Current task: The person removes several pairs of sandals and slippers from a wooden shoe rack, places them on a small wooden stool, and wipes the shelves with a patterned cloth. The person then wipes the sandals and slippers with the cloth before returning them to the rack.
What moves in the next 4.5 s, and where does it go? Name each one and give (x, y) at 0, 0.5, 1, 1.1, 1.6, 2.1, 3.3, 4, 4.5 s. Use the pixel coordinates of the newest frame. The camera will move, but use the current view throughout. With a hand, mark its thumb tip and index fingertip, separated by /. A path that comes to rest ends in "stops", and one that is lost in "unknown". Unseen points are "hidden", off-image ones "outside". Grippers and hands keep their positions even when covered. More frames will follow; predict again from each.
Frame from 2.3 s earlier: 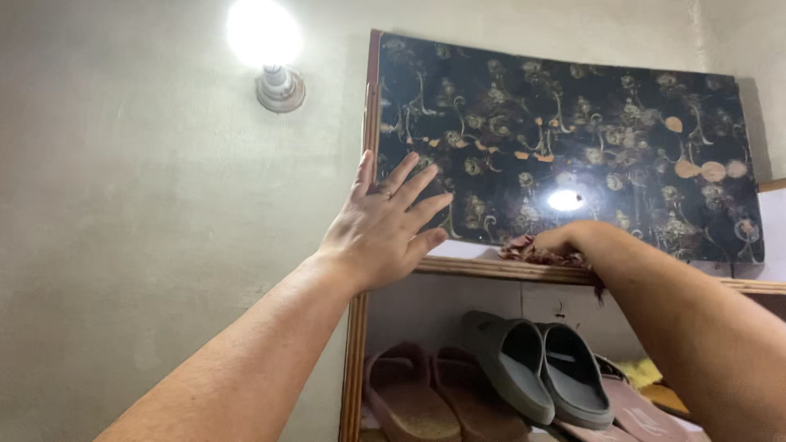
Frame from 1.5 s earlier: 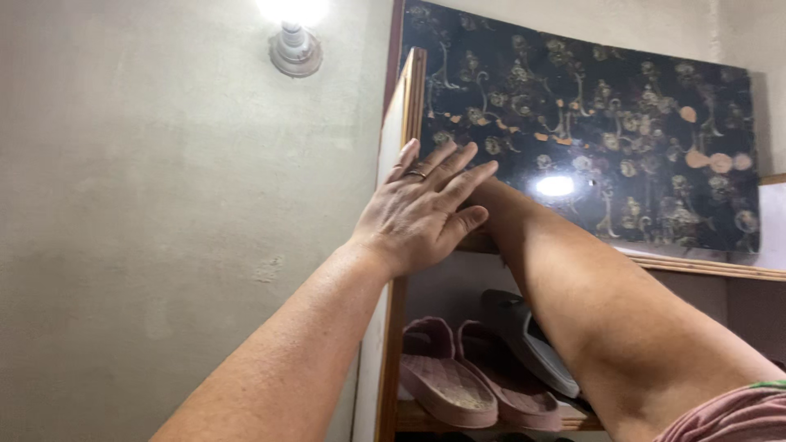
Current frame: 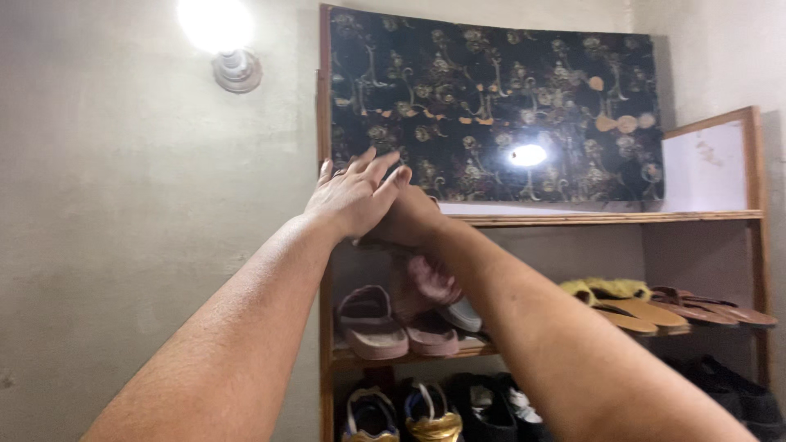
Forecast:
red and white patterned cloth: (430, 277) (440, 288) (556, 266) (565, 263) (460, 306) (442, 298) outside outside outside
left hand: (404, 168)/(393, 151) (435, 224)/(420, 179) (442, 244)/(422, 195) (443, 237)/(422, 188) (436, 209)/(412, 162) (392, 222)/(361, 178) outside outside outside
right hand: (366, 229)/(360, 202) (430, 216)/(428, 200) (565, 224)/(561, 191) (571, 223)/(565, 193) (419, 220)/(417, 192) (403, 225)/(398, 200) outside outside outside

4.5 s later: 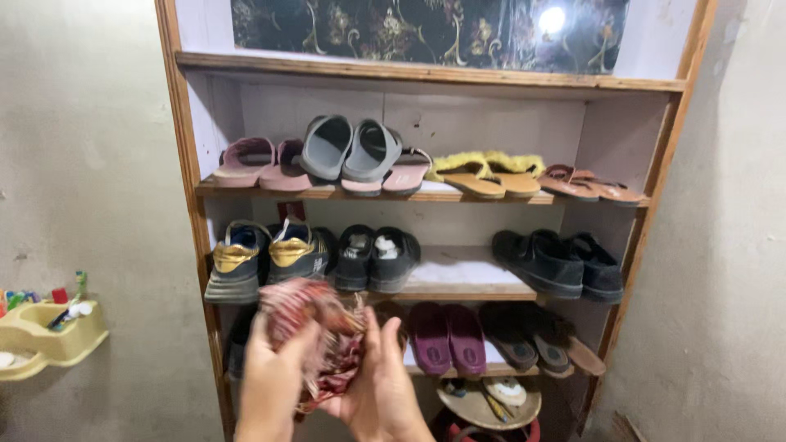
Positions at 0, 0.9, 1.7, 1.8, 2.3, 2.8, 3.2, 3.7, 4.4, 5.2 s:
red and white patterned cloth: (317, 334) (324, 221) (345, 159) (344, 162) (290, 142) (302, 207) (330, 211) (362, 248) (451, 248) (447, 273)
grey two-strap slide sandal: (325, 146) (325, 146) (323, 145) (316, 139) (296, 217) (306, 285) (323, 287) (342, 309) (391, 299) (370, 303)
left hand: (312, 328)/(305, 305) (294, 245)/(309, 211) (299, 152)/(272, 118) (289, 145)/(265, 119) (278, 224)/(256, 201) (299, 281)/(282, 247) (320, 288)/(300, 257) (340, 324)/(330, 284) (355, 336)/(350, 304) (344, 348)/(332, 310)
right hand: (396, 325)/(354, 314) (332, 238)/(334, 202) (342, 164)/(351, 134) (344, 167)/(352, 135) (310, 168)/(285, 118) (304, 245)/(284, 226) (340, 264)/(320, 239) (389, 278)/(366, 249) (463, 262)/(450, 232) (437, 330)/(421, 278)

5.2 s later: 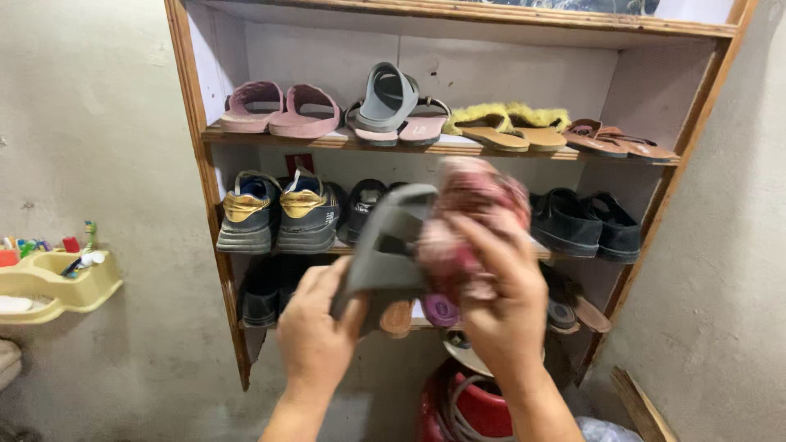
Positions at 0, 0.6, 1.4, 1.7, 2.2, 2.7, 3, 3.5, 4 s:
red and white patterned cloth: (473, 223) (318, 216) (269, 237) (224, 305) (241, 306) (311, 313) (316, 333) (230, 326) (322, 308)
grey two-strap slide sandal: (387, 255) (285, 232) (236, 229) (215, 224) (236, 223) (264, 235) (251, 280) (234, 260) (244, 286)
left hand: (362, 297)/(350, 259) (267, 276)/(259, 241) (211, 261)/(233, 252) (197, 257)/(212, 250) (218, 258)/(234, 252) (171, 264)/(236, 234) (197, 253)/(258, 246) (187, 261)/(263, 283) (169, 267)/(247, 250)
right hand: (458, 281)/(447, 227) (327, 275)/(304, 222) (265, 268)/(263, 213) (249, 327)/(232, 269) (228, 317)/(252, 265) (295, 303)/(295, 286) (301, 319)/(301, 299) (250, 360)/(224, 320) (320, 357)/(308, 305)

